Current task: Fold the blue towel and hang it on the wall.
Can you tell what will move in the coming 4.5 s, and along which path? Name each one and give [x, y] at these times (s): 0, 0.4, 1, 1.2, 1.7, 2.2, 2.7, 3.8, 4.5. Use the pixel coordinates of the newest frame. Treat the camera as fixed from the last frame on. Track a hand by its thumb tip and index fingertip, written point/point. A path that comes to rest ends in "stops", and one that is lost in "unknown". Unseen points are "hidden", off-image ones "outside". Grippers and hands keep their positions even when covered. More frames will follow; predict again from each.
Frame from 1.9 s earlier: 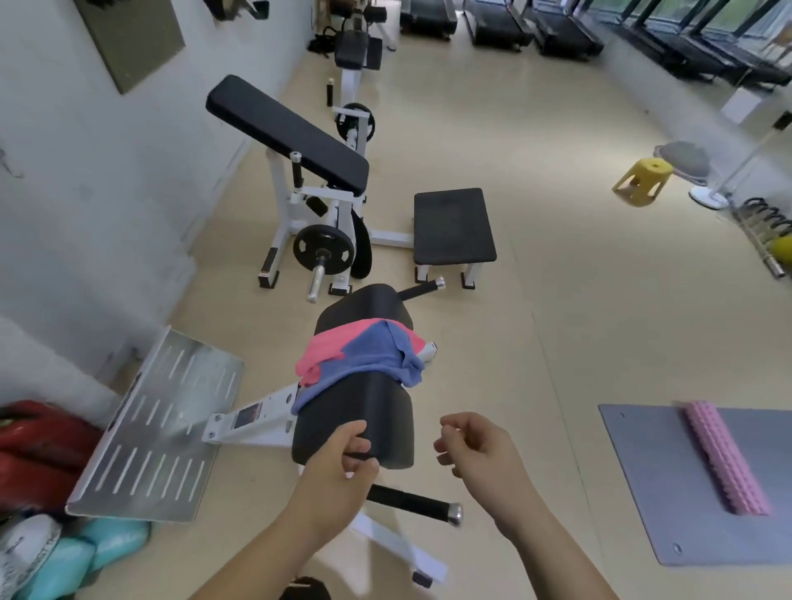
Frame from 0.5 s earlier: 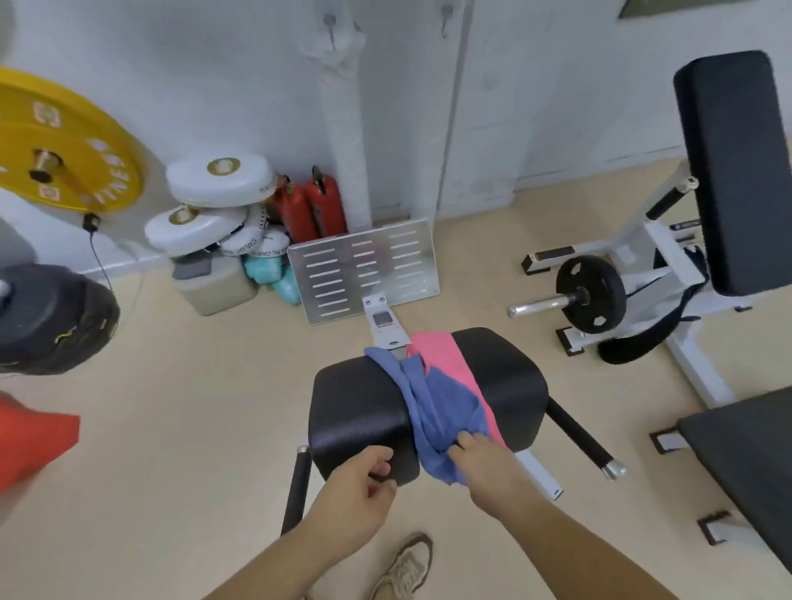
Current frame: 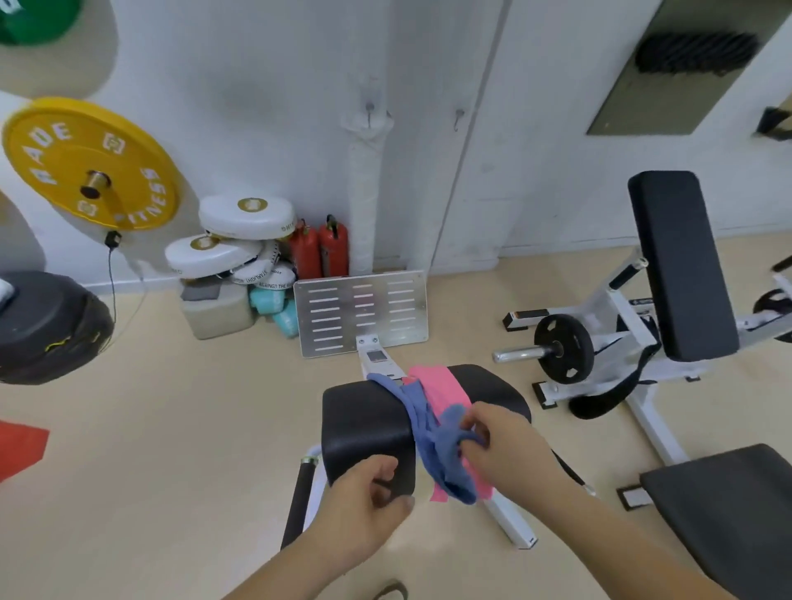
blue towel: [438, 442] [420, 442] [392, 523] [449, 449] [494, 242] [477, 390] [443, 486] [358, 411] [353, 401]
left hand: [410, 502]/[403, 470] [373, 464]/[365, 472] [388, 439]/[406, 449] [447, 373]/[468, 379] [393, 111]/[404, 116] [352, 393]/[376, 401] [338, 508]/[351, 529] [306, 394]/[294, 402] [319, 382]/[318, 375]
right hand: [472, 436]/[462, 437] [472, 408]/[442, 383] [419, 458]/[397, 423] [479, 423]/[484, 428] [568, 177]/[558, 184] [541, 377]/[525, 377] [506, 447]/[522, 470] [394, 365]/[389, 366] [369, 372]/[361, 365]

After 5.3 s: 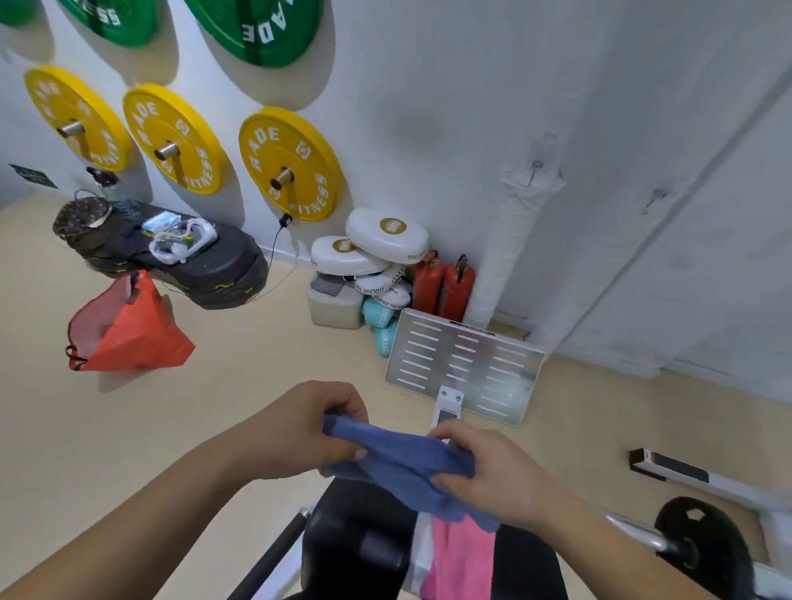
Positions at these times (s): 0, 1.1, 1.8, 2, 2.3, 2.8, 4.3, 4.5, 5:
blue towel: [403, 464] [395, 461] [427, 490] [426, 451] [426, 449] [407, 452] [395, 455] [388, 468] [394, 456]
left hand: [353, 450]/[358, 435] [403, 400]/[429, 389] [413, 403]/[424, 384] [429, 399]/[441, 381] [436, 383]/[449, 370] [426, 395]/[434, 383] [396, 381]/[400, 371] [389, 372]/[391, 362] [373, 365]/[376, 356]
right hand: [443, 478]/[432, 454] [425, 437]/[420, 420] [490, 464]/[480, 471] [463, 474]/[461, 452] [432, 461]/[436, 446] [436, 430]/[445, 429] [432, 444]/[438, 466] [429, 443]/[440, 478] [437, 501]/[464, 511]

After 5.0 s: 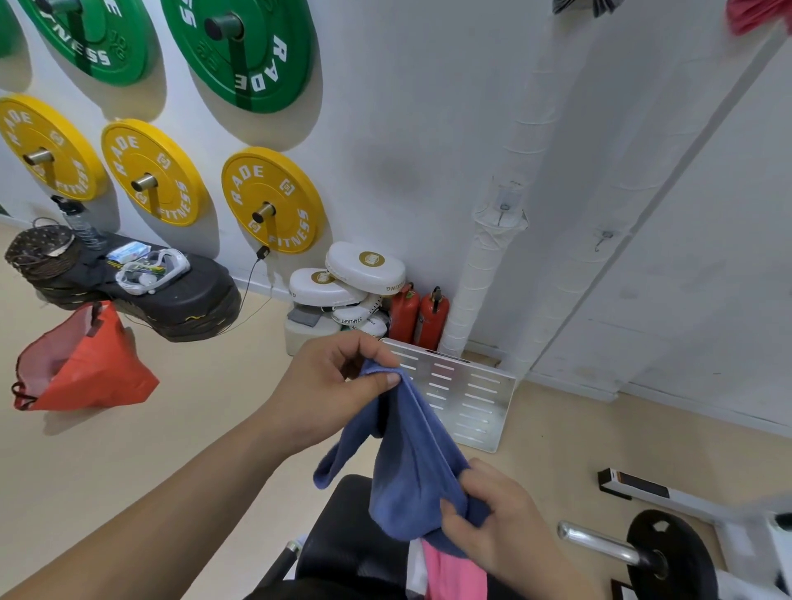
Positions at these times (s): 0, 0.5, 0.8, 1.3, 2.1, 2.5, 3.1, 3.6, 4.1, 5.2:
blue towel: [411, 458] [393, 464] [397, 474] [393, 456] [411, 446] [415, 446] [363, 563] outside [374, 565] [300, 525]
left hand: [389, 377]/[394, 367] [362, 390]/[366, 385] [352, 403]/[359, 398] [343, 386]/[349, 383] [328, 384]/[335, 382] [320, 386]/[329, 375] [253, 582]/[256, 584] [247, 592]/outside [315, 487]/[315, 491] [270, 477]/[258, 494]
right hand: [444, 505]/[470, 511] [480, 523]/[498, 522] [478, 543]/[503, 547] [480, 512]/[500, 515] [508, 463]/[526, 467] [491, 457]/[486, 453] outside outside [456, 573]/[458, 571] [340, 535]/[360, 515]

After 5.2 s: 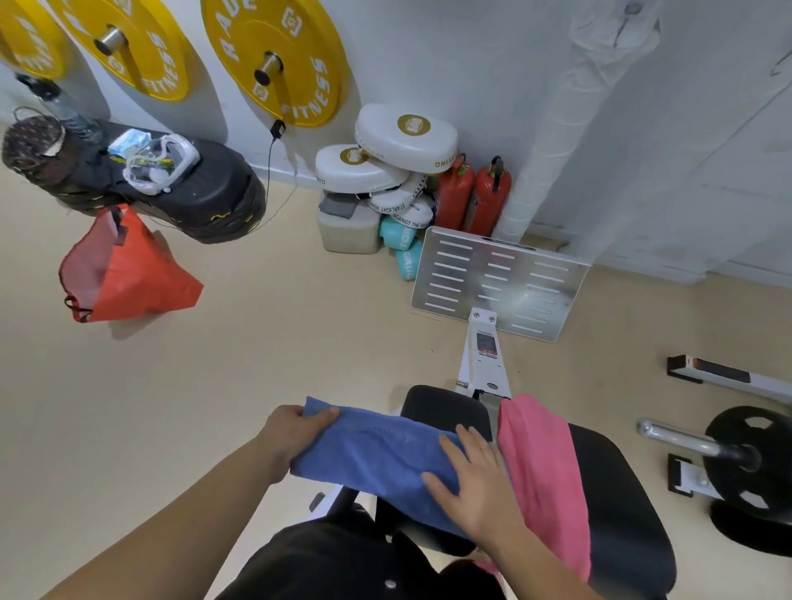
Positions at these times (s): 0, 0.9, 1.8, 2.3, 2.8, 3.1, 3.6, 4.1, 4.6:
blue towel: [377, 458] [474, 434] [525, 335] [509, 335] [510, 366] [539, 355] [530, 350] [449, 490] [442, 510]
left hand: [337, 411]/[327, 426] [488, 412]/[519, 360] [503, 302]/[509, 279] [496, 301]/[505, 276] [490, 331]/[505, 328] [499, 337]/[513, 336] [489, 323]/[493, 316] [396, 511]/[407, 517] [407, 464]/[412, 471]
right hand: [425, 470]/[440, 440] [489, 453]/[491, 381] [583, 322]/[566, 305] [575, 336]/[579, 323] [567, 379]/[563, 367] [595, 360]/[592, 356] [598, 342]/[595, 338] [492, 534]/[491, 539] [491, 486]/[482, 488]

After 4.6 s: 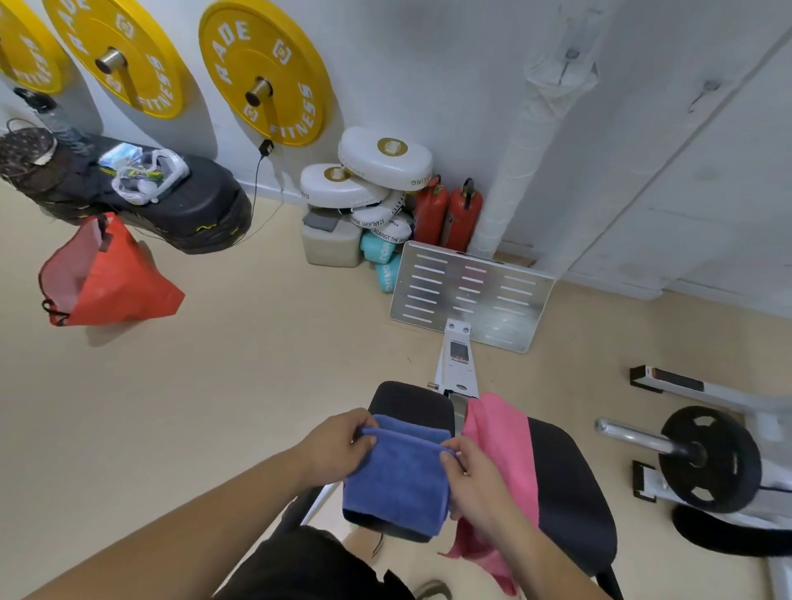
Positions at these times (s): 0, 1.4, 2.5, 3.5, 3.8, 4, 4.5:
blue towel: [400, 475] [404, 443] outside [47, 56] [232, 21] outside outside
left hand: [369, 435]/[373, 441] [358, 433]/[384, 427] [373, 573]/[400, 538] [50, 125]/[60, 74] [191, 13]/outside outside outside
right hand: [445, 453]/[437, 455] [450, 475]/[434, 449] outside/[397, 544] [67, 72]/[126, 90] [265, 30]/[298, 48] outside outside

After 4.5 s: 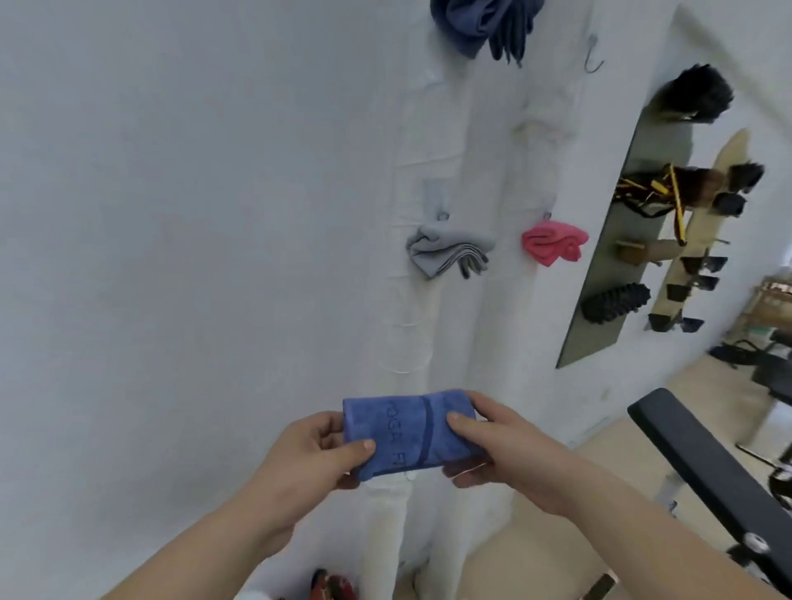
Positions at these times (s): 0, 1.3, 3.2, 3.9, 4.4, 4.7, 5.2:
blue towel: [411, 432] [408, 470] [430, 597] outside outside [447, 542] [429, 509]
left hand: [365, 448]/[369, 435] [385, 486]/[382, 480] outside outside outside [428, 527]/[436, 522] [409, 478]/[389, 468]
right hand: [450, 418]/[438, 408] [426, 463]/[422, 457] [467, 592]/[459, 580] outside [451, 599]/outside [465, 529]/[452, 514] [433, 467]/[429, 477]

